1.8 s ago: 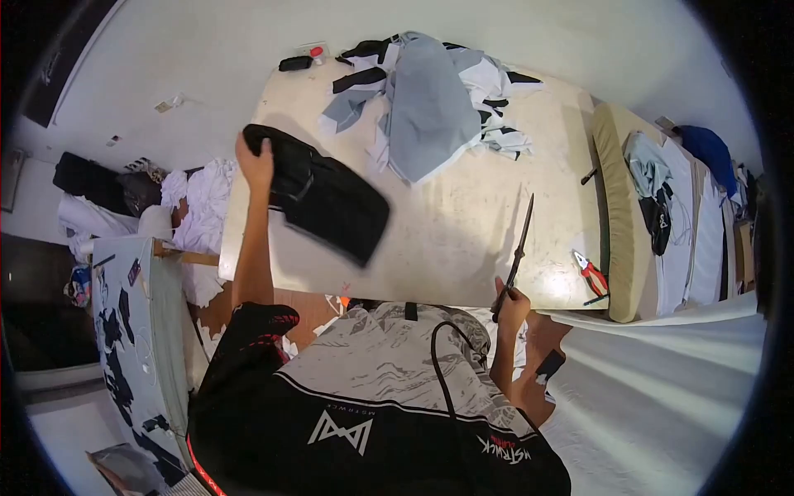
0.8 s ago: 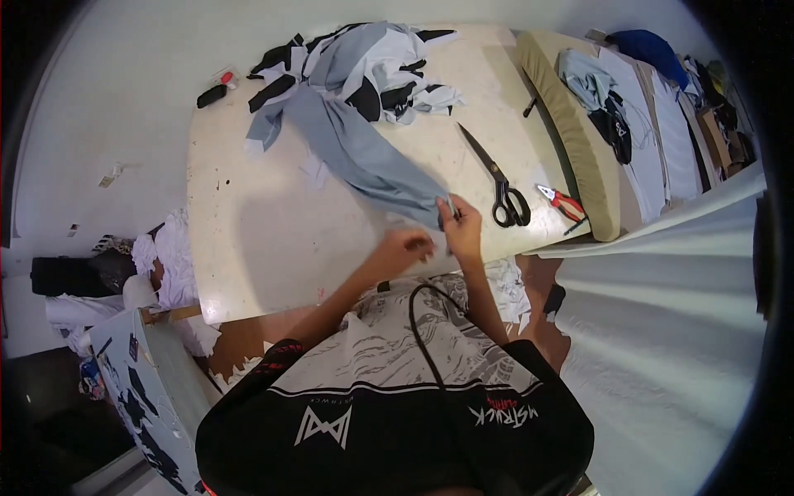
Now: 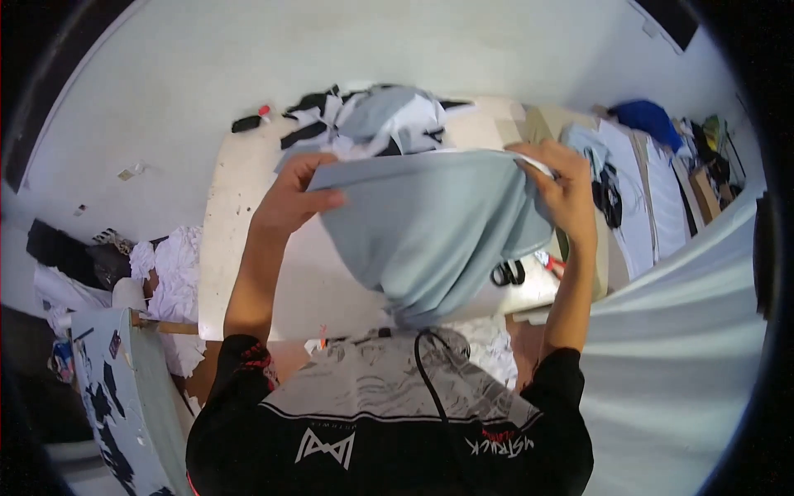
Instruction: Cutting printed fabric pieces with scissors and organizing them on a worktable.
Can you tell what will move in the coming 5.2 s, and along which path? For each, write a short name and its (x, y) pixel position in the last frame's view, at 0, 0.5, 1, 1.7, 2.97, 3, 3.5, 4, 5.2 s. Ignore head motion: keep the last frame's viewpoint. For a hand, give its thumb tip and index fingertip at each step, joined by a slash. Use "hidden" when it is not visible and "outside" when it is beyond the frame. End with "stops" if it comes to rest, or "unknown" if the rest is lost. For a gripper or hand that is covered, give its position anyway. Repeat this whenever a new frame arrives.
large black-handled scissors: (507, 269) (507, 269) (507, 269) (507, 269) (507, 269) (507, 269) (466, 234) (481, 248) (520, 262)
black printed shirt panel with grey reverse: (428, 229) (355, 115) (356, 181) (353, 204) (345, 220) (346, 216) (340, 217) (335, 219) (430, 234)
left hand: (343, 200)/(326, 191) (209, 61)/(212, 48) (241, 230)/(238, 221) (273, 268)/(250, 258) (261, 192)/(243, 185) (261, 189)/(243, 181) (241, 232)/(230, 225) (219, 266)/(200, 272) (475, 285)/(478, 288)
right hand: (524, 172)/(514, 155) (506, 38)/(488, 10) (487, 232)/(473, 205) (447, 270)/(455, 254) (380, 194)/(394, 179) (379, 193)/(392, 179) (502, 269)/(510, 255) (510, 288)/(520, 282) (555, 267)/(565, 265)

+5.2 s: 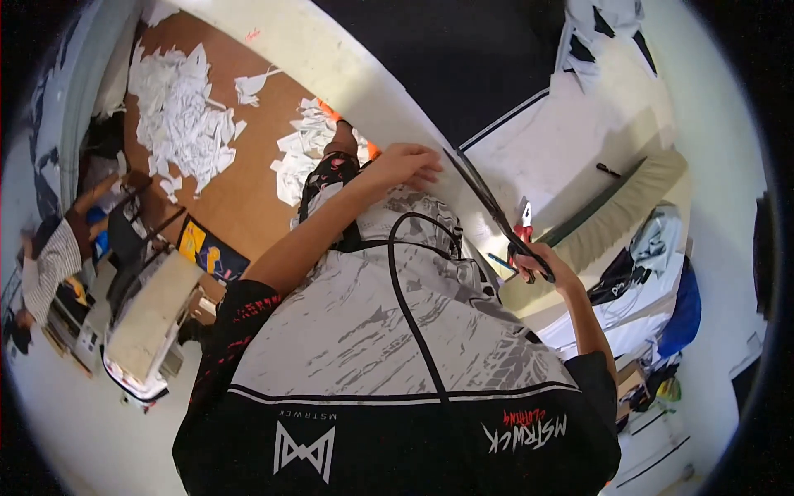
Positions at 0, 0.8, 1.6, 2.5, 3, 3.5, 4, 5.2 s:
large black-handled scissors: (499, 216) (491, 206) (485, 200) (444, 157) (438, 149) (425, 131) (393, 97) (389, 84)
black printed shirt panel with grey reverse: (465, 56) (486, 71) (485, 78) (464, 57) (455, 49) (449, 40) (436, 30) outside
left hand: (437, 156)/(439, 160) (448, 155)/(449, 163) (447, 160)/(449, 167) (427, 153)/(429, 159) (422, 151)/(424, 158) (424, 151)/(424, 160) (416, 154)/(420, 158) (320, 46)/(322, 28)
right hand: (518, 252)/(526, 267) (507, 248)/(511, 252) (490, 237)/(504, 243) (450, 201)/(471, 213) (447, 191)/(464, 199) (428, 167)/(450, 182) (401, 136)/(428, 152) (393, 125)/(419, 141)

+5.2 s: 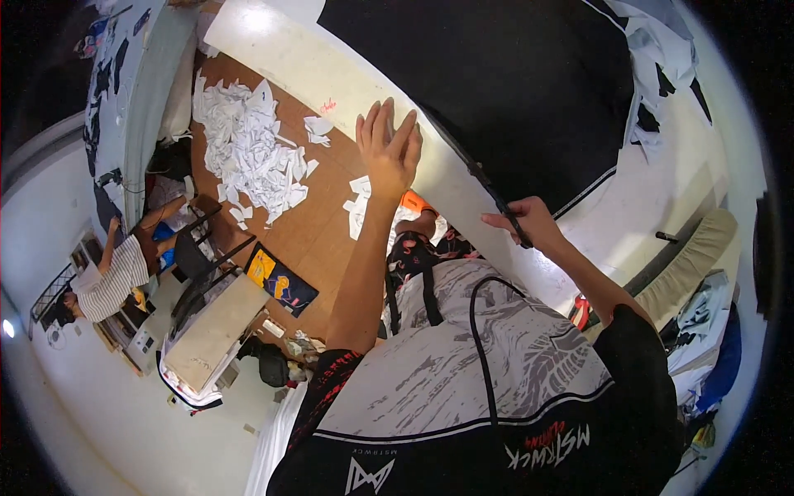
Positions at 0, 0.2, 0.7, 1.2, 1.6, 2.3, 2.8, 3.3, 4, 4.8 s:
large black-handled scissors: (479, 174) (478, 167) (490, 168) (505, 181) (512, 180) (513, 171) (511, 165) (558, 221) (578, 287) (433, 184)
black printed shirt panel with grey reverse: (515, 87) (522, 86) (541, 107) (549, 109) (561, 115) (581, 112) (590, 109) (572, 99) (586, 119) (582, 101)
left hand: (416, 133)/(416, 115) (423, 138)/(424, 121) (454, 160)/(459, 142) (448, 114)/(410, 70) (462, 128)/(415, 82) (484, 151)/(436, 99) (489, 147)/(442, 94) (396, 50)/(369, 13) (453, 206)/(475, 181) (385, 40)/(342, 0)
right hand: (484, 219)/(504, 231) (483, 212)/(498, 224) (495, 210)/(517, 227) (513, 223)/(530, 238) (518, 229)/(536, 241) (516, 219)/(533, 229) (513, 207)/(530, 222) (542, 263)/(553, 265) (548, 299)/(554, 295) (420, 218)/(405, 235)

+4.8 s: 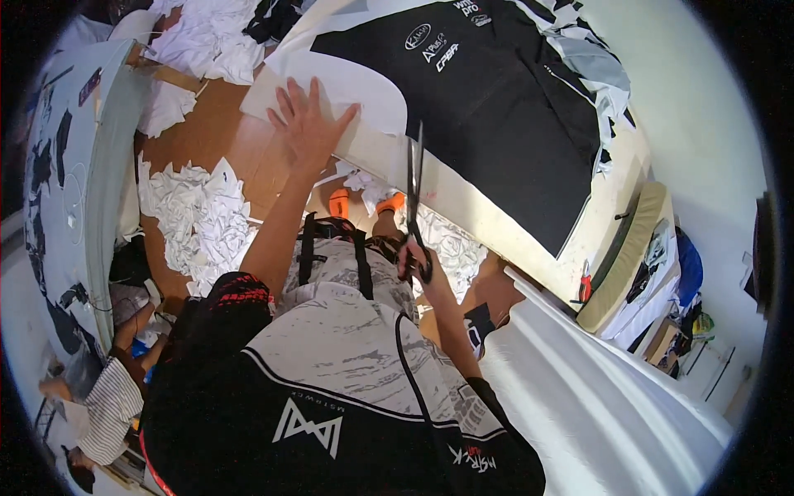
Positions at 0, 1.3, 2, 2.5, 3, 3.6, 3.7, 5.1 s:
large black-handled scissors: (413, 211) (408, 183) (415, 171) (423, 157) (423, 137) (408, 115) (403, 111) (336, 78)
black printed shirt panel with grey reverse: (502, 114) (496, 110) (480, 100) (469, 94) (458, 89) (443, 74) (446, 75) (488, 91)
left hand: (353, 106)/(315, 78) (357, 109)/(319, 80) (379, 124)/(338, 85) unknown
right hand: (412, 239)/(403, 258) (398, 213)/(396, 233) (414, 206)/(422, 226) (427, 195)/(445, 207) (441, 170)/(460, 179) (435, 146)/(457, 146) (431, 140)/(454, 140) (357, 121)/(382, 125)

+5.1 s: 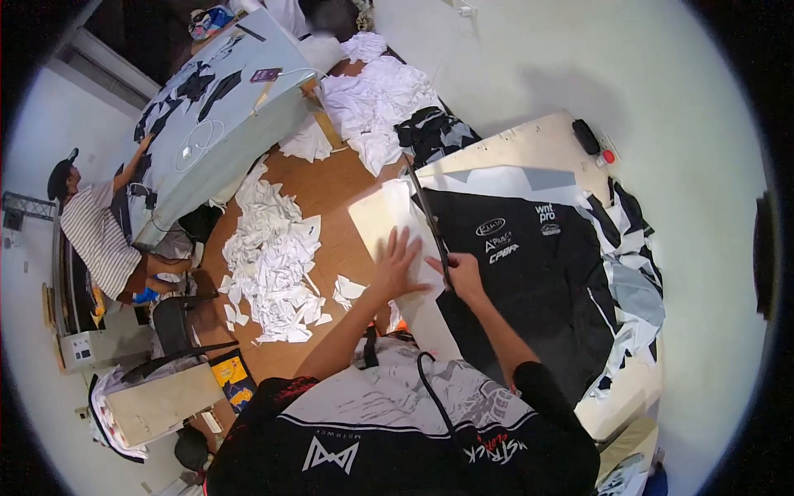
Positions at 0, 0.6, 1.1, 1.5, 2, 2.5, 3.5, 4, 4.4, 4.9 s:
large black-handled scissors: (433, 223) (570, 407) (566, 424) (412, 358) (396, 358) (417, 334) (419, 338) (402, 351) (422, 327) (430, 320)
black printed shirt panel with grey reverse: (524, 285) (535, 324) (524, 336) (523, 330) (513, 333) (521, 342) (520, 348) stops
left hand: (431, 292)/(421, 241) (494, 297)/(511, 283) (418, 217)/(421, 196) (416, 255)/(434, 243) (421, 276)/(442, 256) (429, 293)/(450, 273) (431, 299)/(452, 279) stops
right hand: (428, 262)/(442, 273) (545, 406)/(544, 419) (536, 422)/(532, 431) (390, 382)/(386, 386) (373, 377)/(364, 388) (394, 354)/(383, 365) (396, 353)/(384, 368) (376, 372)/(367, 384) (394, 346)/(386, 361) (403, 339)/(392, 353)

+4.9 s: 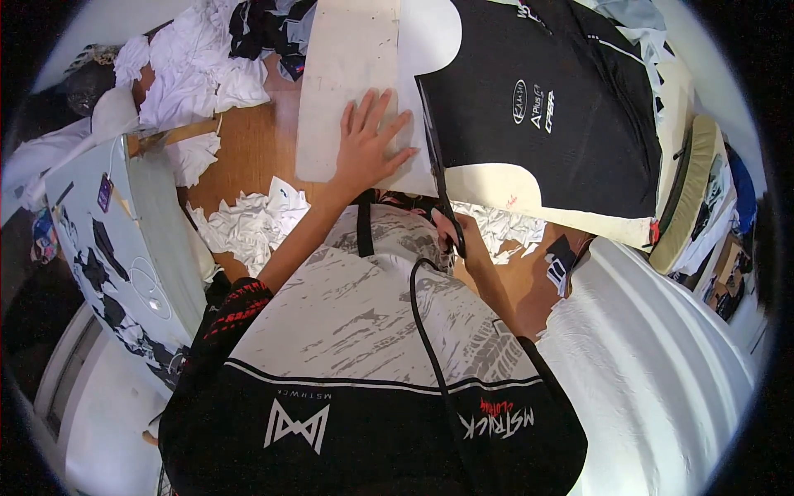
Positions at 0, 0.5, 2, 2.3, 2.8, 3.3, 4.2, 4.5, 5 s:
large black-handled scissors: (438, 169) (433, 150) (600, 161) (607, 164) (636, 26) (592, 237) (568, 221) stops
black printed shirt panel with grey reverse: (561, 118) (564, 114) (562, 137) (566, 146) (569, 80) (551, 90) (549, 108) stops
left hand: (412, 150)/(410, 115) (416, 153)/(414, 115) (546, 129)/(549, 100) (498, 197)/(484, 155) (550, 2)/outside (496, 104)/(484, 68) (516, 160)/(507, 128) stops
right hand: (433, 215)/(440, 233) (425, 190)/(429, 211) (572, 179)/(583, 187) (592, 188)/(605, 189) (628, 55)/(636, 70) (585, 273)/(589, 280) (569, 249)/(564, 264) (563, 249)/(558, 261) (563, 251)/(561, 265)

